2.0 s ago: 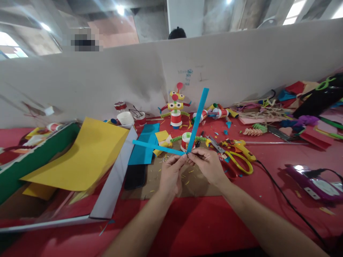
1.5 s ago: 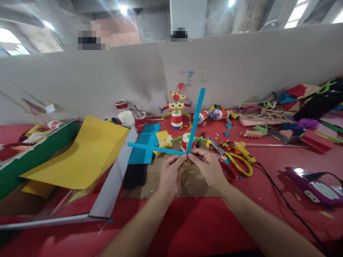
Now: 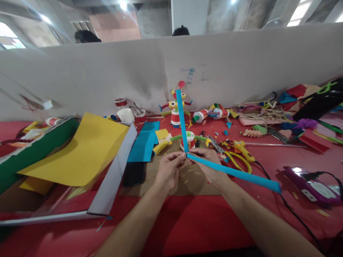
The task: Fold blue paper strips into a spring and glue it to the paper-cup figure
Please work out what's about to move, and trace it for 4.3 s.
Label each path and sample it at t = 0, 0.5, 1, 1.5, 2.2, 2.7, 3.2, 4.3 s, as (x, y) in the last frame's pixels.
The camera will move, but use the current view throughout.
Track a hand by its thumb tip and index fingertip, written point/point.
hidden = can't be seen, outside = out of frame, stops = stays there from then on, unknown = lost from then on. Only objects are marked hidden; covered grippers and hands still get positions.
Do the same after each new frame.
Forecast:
left hand: (187, 154)/(187, 156) (186, 154)/(185, 154) (187, 154)/(187, 157) (185, 152)/(185, 152) (182, 152)/(179, 154) (183, 154)/(179, 157) (184, 153)/(181, 155) (184, 151)/(186, 154)

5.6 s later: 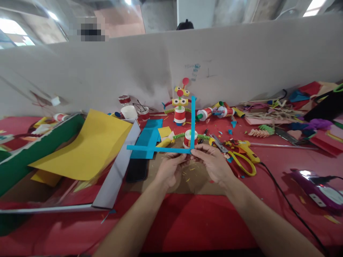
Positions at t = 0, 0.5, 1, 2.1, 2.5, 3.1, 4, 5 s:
joined blue paper strips: (191, 151) (190, 152) (188, 153) (186, 151) (182, 151) (188, 150) (184, 151) (190, 151)
left hand: (189, 154)/(188, 152) (188, 154)/(187, 154) (188, 154)/(187, 154) (188, 153)/(186, 151) (184, 152)/(180, 152) (189, 153)/(186, 153) (185, 152)/(182, 153) (188, 154)/(185, 150)
right hand: (192, 150)/(192, 151) (190, 152)/(189, 151) (189, 155)/(186, 149) (189, 153)/(186, 150) (186, 158)/(184, 151) (191, 152)/(188, 154) (186, 155)/(184, 151) (191, 151)/(189, 152)

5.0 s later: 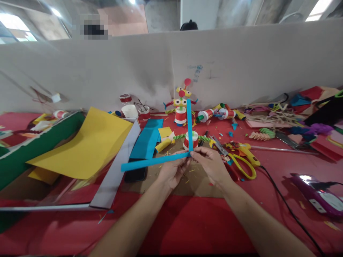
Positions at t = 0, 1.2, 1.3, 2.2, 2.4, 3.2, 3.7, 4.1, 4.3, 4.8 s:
left hand: (188, 156)/(185, 151) (188, 152)/(186, 150) (188, 152)/(186, 149) (187, 154)/(186, 152) (187, 153)/(186, 153) (190, 154)/(188, 154) (188, 153)/(188, 150) (187, 155)/(191, 156) (188, 156)/(192, 155) (187, 154)/(189, 154)
right hand: (191, 153)/(189, 154) (190, 153)/(187, 150) (190, 153)/(188, 150) (189, 154)/(188, 154) (191, 152)/(189, 157) (191, 152)/(190, 154) (189, 155)/(188, 154) (191, 154)/(189, 157) (192, 155)/(191, 158) (197, 156)/(194, 159)

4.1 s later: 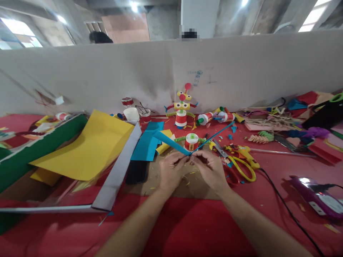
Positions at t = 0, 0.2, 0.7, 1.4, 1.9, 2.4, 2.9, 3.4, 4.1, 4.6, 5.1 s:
left hand: (188, 157)/(192, 158) (189, 158)/(193, 158) (188, 156)/(190, 156) (189, 156)/(186, 154) (191, 156)/(190, 154) (189, 155)/(190, 154) (189, 157)/(188, 154) (190, 157)/(186, 156) (191, 157)/(191, 157) (190, 157)/(189, 158) (189, 155)/(188, 157)

